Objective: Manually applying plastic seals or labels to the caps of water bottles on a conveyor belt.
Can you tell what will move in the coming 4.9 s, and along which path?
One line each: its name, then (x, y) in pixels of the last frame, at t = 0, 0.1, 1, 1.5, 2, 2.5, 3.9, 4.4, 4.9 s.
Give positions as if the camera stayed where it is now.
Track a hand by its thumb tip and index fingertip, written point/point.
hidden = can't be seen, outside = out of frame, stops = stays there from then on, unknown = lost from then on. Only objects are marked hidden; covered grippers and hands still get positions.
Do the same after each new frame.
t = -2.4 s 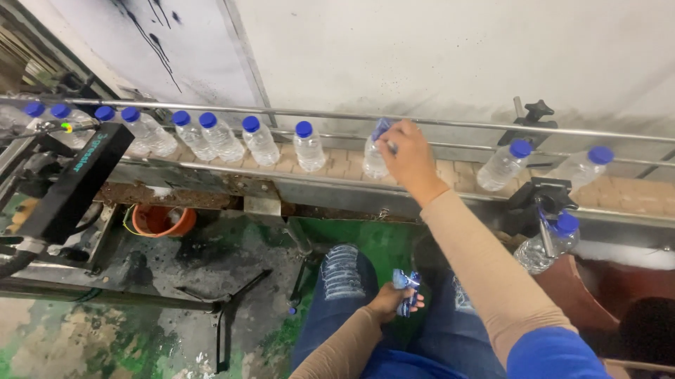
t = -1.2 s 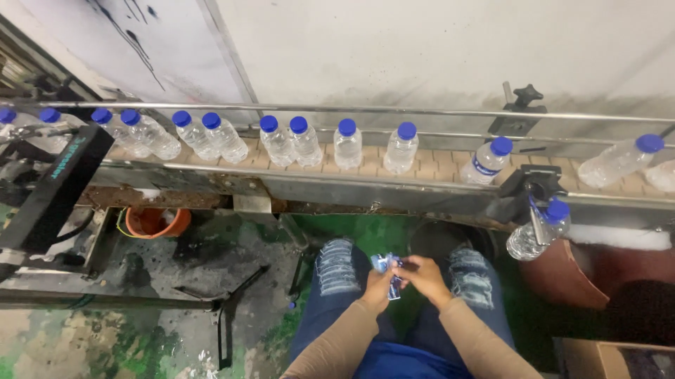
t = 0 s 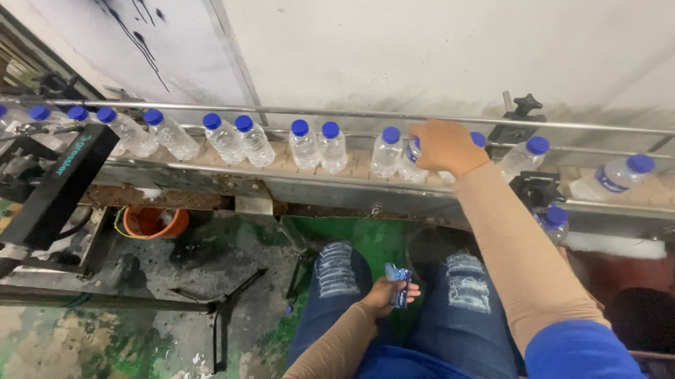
stack of blue plastic labels: (399, 284) (398, 285) (380, 275) (391, 280) (398, 284) (379, 275) (382, 274) (382, 273) (397, 282)
blue label sleeve: (413, 153) (424, 163) (616, 179) (616, 179) (616, 179) (616, 179) hidden hidden hidden
blue label sleeve: hidden hidden (393, 271) (443, 132) (477, 165) (529, 169) (529, 169) hidden hidden
blue label sleeve: hidden hidden hidden hidden hidden (406, 269) (603, 164) stops
blue label sleeve: hidden hidden hidden hidden hidden hidden hidden (403, 238) (471, 151)
left hand: (408, 283)/(412, 279) (408, 281)/(411, 278) (391, 261)/(393, 267) (393, 278)/(402, 270) (406, 280)/(410, 281) (393, 264)/(393, 266) (394, 263)/(392, 265) (389, 258)/(395, 263) (400, 284)/(409, 275)
right hand: (425, 161)/(411, 150) (432, 168)/(421, 148) (396, 259)/(397, 258) (444, 141)/(447, 133) (476, 178)/(480, 141) (392, 275)/(397, 262) (393, 256)/(400, 228) (409, 229)/(411, 232) (479, 165)/(472, 139)

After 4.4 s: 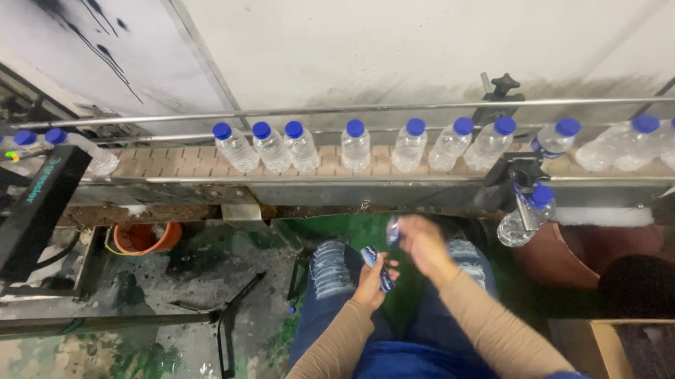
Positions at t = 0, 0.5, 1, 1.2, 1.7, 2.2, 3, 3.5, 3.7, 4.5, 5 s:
stack of blue plastic labels: (377, 267) (392, 275) (391, 270) (385, 269) (375, 266) (384, 278) (388, 273) (375, 266) (384, 271) (393, 271) (377, 263)
blue label sleeve: (393, 231) (453, 138) (486, 143) (500, 146) (560, 147) (560, 147) (560, 147) hidden hidden hidden hidden
blue label sleeve: hidden hidden hidden hidden (393, 270) (511, 123) (586, 133) (643, 140) (643, 140) hidden hidden
blue label sleeve: hidden hidden hidden hidden hidden hidden hidden (416, 261) (470, 184) (479, 140) outside
left hand: (382, 252)/(389, 256) (395, 277)/(404, 267) (401, 267)/(401, 269) (396, 265)/(396, 267) (387, 260)/(387, 258) (391, 262)/(398, 276) (401, 271)/(398, 273) (384, 260)/(390, 260) (388, 265)/(397, 263) (404, 271)/(404, 273) (382, 253)/(391, 257)
right hand: (398, 222)/(399, 225) (460, 152)/(451, 126) (471, 157)/(511, 150) (489, 143)/(510, 109) (392, 270)/(396, 263) (490, 137)/(494, 133) (528, 117)/(534, 99) (398, 258)/(399, 258) (409, 194)/(417, 199) (443, 158)/(437, 132) (390, 262)/(393, 260)

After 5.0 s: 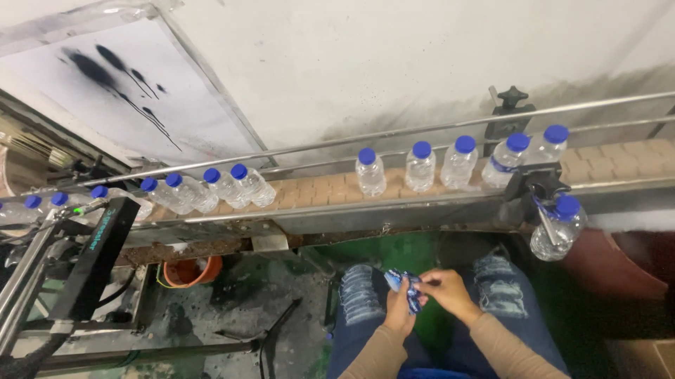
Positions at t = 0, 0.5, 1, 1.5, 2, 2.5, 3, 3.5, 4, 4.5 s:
stack of blue plastic labels: (402, 286) (417, 291) (417, 291) (398, 287) (413, 293) (420, 292) (411, 291) (399, 286) (412, 288) (415, 289)
blue label sleeve: (415, 284) (430, 151) (468, 171) outside outside outside outside hidden hidden hidden
blue label sleeve: hidden hidden hidden (411, 288) (348, 175) (397, 173) (446, 170) (493, 168) stops
blue label sleeve: hidden hidden hidden hidden hidden hidden hidden (417, 278) (393, 143) (450, 147)
left hand: (406, 276)/(416, 280) (420, 290)/(428, 282) (429, 291)/(428, 290) (405, 278)/(411, 281) (416, 291)/(424, 282) (430, 291)/(433, 292) (423, 287)/(422, 287) (407, 277)/(415, 280) (415, 288)/(422, 281) (427, 288)/(427, 287)
right hand: (414, 285)/(416, 283) (412, 157)/(415, 148) (460, 178)/(463, 159) (408, 288)/(411, 291) (348, 180)/(349, 173) (389, 170)/(390, 172) (415, 184)/(421, 143) (409, 272)/(410, 277) (361, 163)/(355, 155) (419, 179)/(414, 166)

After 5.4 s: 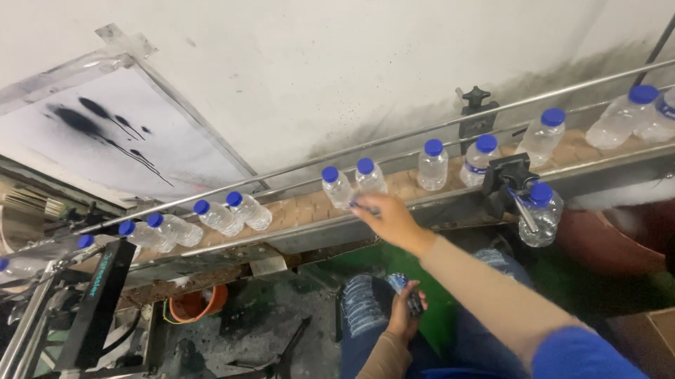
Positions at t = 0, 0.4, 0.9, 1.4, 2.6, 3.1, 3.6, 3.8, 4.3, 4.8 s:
blue label sleeve: (364, 207) (360, 180) (448, 163) (596, 135) (596, 135) (596, 135) hidden hidden hidden hidden
blue label sleeve: hidden hidden hidden (404, 285) (537, 150) (537, 150) (537, 150) (537, 150) (537, 150) hidden
blue label sleeve: hidden hidden hidden hidden hidden (400, 276) (408, 159) (422, 165) (475, 167) (547, 169)
left hand: (410, 283)/(418, 283) (420, 295)/(427, 285) (425, 290)/(426, 290) (401, 281)/(410, 282) (421, 286)/(421, 289) (402, 280)/(411, 280) (417, 287)/(425, 287) (422, 296)/(428, 288) (425, 292)/(429, 289) (412, 285)/(412, 283)
right hand: (356, 212)/(352, 208) (371, 171)/(358, 172) (393, 190)/(378, 162) (400, 280)/(401, 280) (387, 210)/(387, 187) (403, 263)/(402, 269) (413, 163)/(414, 150) (433, 169)/(422, 159) (445, 173)/(444, 144) (415, 294)/(418, 290)

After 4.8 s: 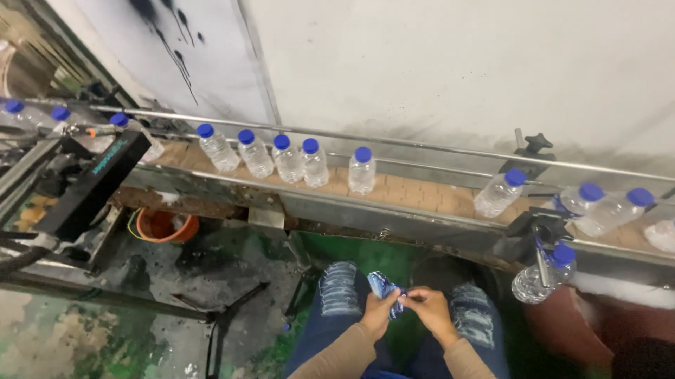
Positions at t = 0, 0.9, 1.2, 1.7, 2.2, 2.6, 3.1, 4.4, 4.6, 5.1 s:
stack of blue plastic labels: (384, 291) (382, 253) (392, 247) (407, 308) (400, 299) (388, 291) (371, 287) (389, 277) (399, 290) (391, 296)
blue label sleeve: (399, 299) (449, 227) (431, 252) (486, 170) (503, 190) (589, 192) (589, 192) (589, 192) (589, 192) hidden
blue label sleeve: hidden hidden hidden hidden hidden hidden (433, 251) (467, 183) (460, 154) (482, 191)
left hand: (399, 290)/(398, 289) (400, 257)/(406, 263) (417, 256)/(412, 268) (414, 311)/(407, 320) (410, 309)/(405, 310) (400, 298)/(394, 298) (387, 286)/(383, 288) (406, 283)/(405, 283) (415, 296)/(412, 306) (404, 303)/(399, 313)
right hand: (399, 299)/(403, 297) (441, 188)/(443, 192) (426, 239)/(428, 244) (446, 171)/(453, 173) (476, 195)/(470, 176) (422, 248)/(424, 224) (410, 268)/(406, 266) (424, 199)/(430, 205) (429, 166)/(433, 162) (465, 201)/(460, 176)

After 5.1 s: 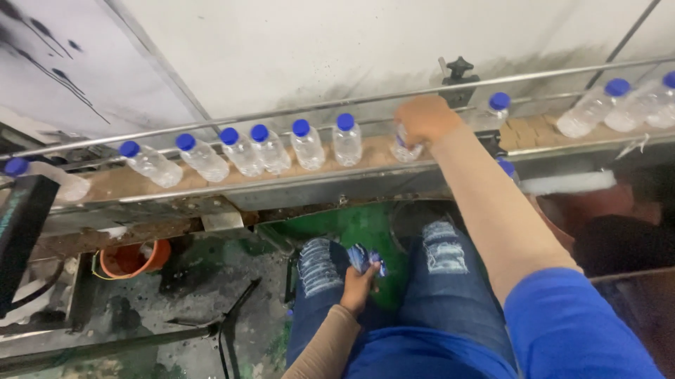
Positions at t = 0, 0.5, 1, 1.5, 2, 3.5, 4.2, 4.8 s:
stack of blue plastic labels: (366, 260) (339, 260) (358, 262) (362, 261) (344, 258) (343, 258) (363, 266) (369, 265)
blue label sleeve: (403, 140) (578, 110) (578, 110) (578, 110) (578, 110) hidden hidden hidden
blue label sleeve: hidden (366, 262) (353, 120) (401, 145) (449, 139) (449, 139) (449, 139) hidden
blue label sleeve: hidden hidden hidden hidden (358, 258) (458, 132) stops
blue label sleeve: hidden hidden hidden hidden hidden (355, 257) (407, 120) hidden
left hand: (379, 262)/(377, 273) (358, 258)/(353, 262) (362, 260)/(371, 252) (374, 260)/(374, 259) (352, 251)/(357, 252) (348, 251)/(352, 247) (370, 263)/(377, 262) (378, 263)/(382, 258)
right hand: (408, 148)/(397, 124) (368, 262)/(368, 255) (349, 132)/(352, 129) (403, 151)/(393, 125) (358, 260)/(359, 254) (355, 251)/(355, 252) (419, 129)/(413, 121) (424, 130)/(438, 88)

